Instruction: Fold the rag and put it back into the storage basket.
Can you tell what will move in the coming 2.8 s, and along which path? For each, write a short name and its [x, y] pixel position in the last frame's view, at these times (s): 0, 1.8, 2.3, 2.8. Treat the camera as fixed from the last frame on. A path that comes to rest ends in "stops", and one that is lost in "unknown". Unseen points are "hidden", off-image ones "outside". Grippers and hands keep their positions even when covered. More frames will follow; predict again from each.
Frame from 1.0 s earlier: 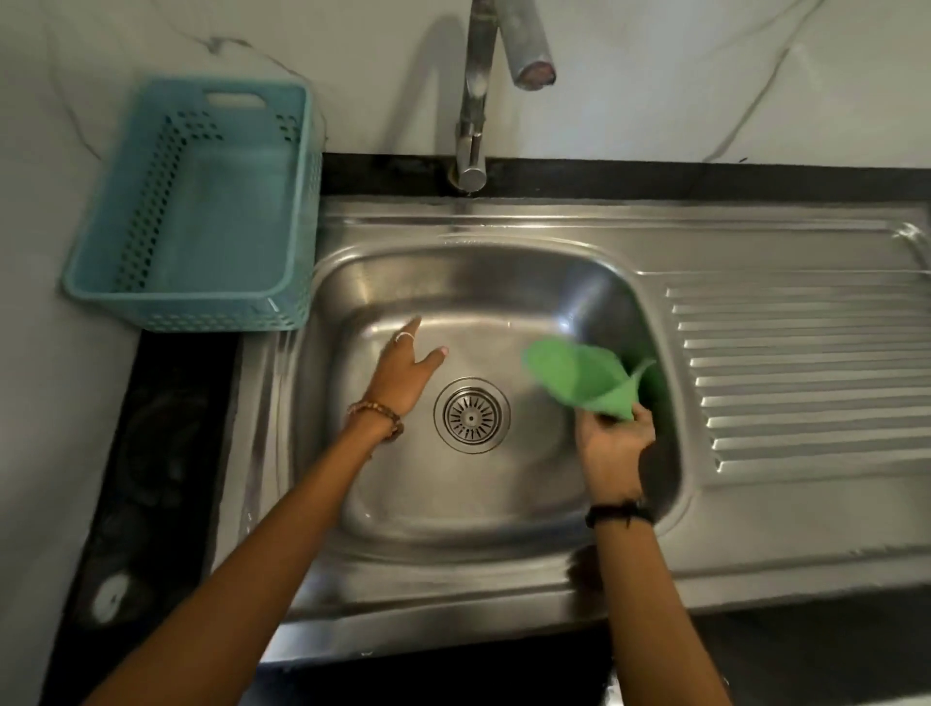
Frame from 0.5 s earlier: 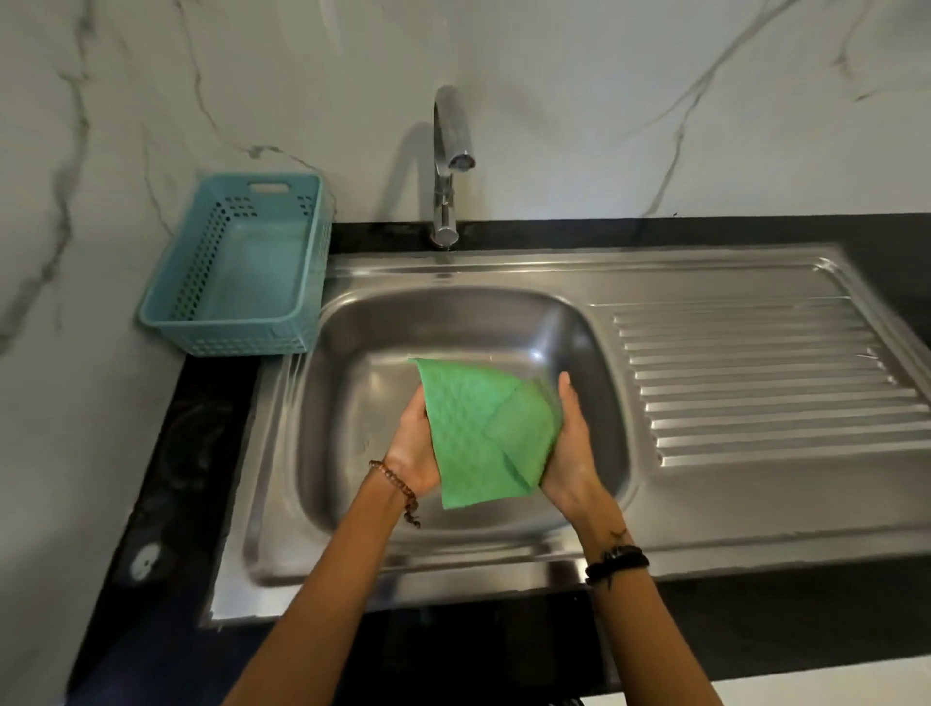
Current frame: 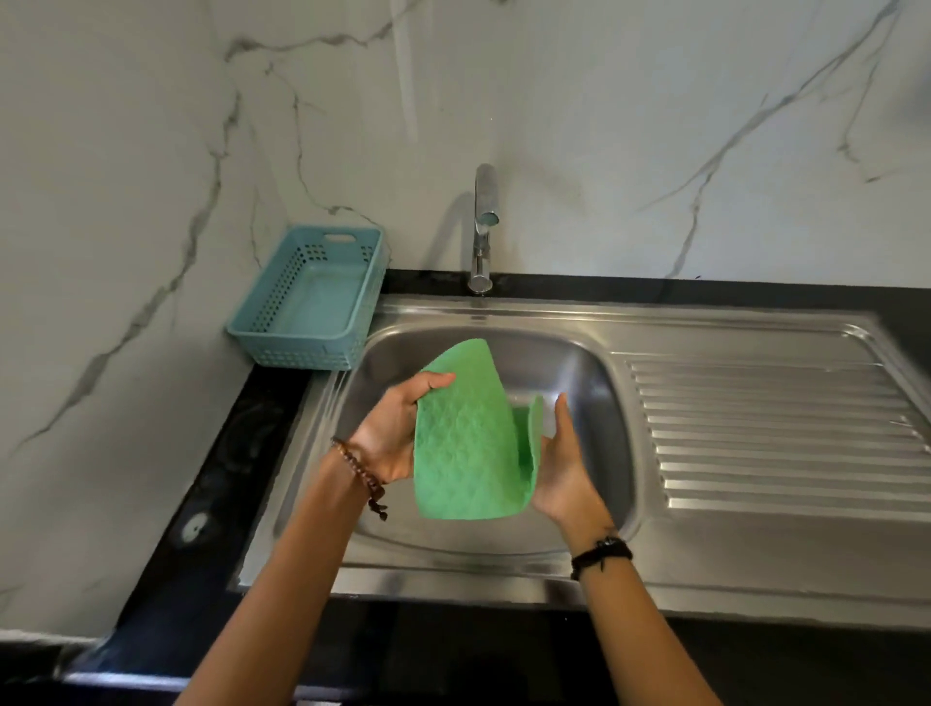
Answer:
green rag: [473, 435] hidden [466, 424] [351, 289]

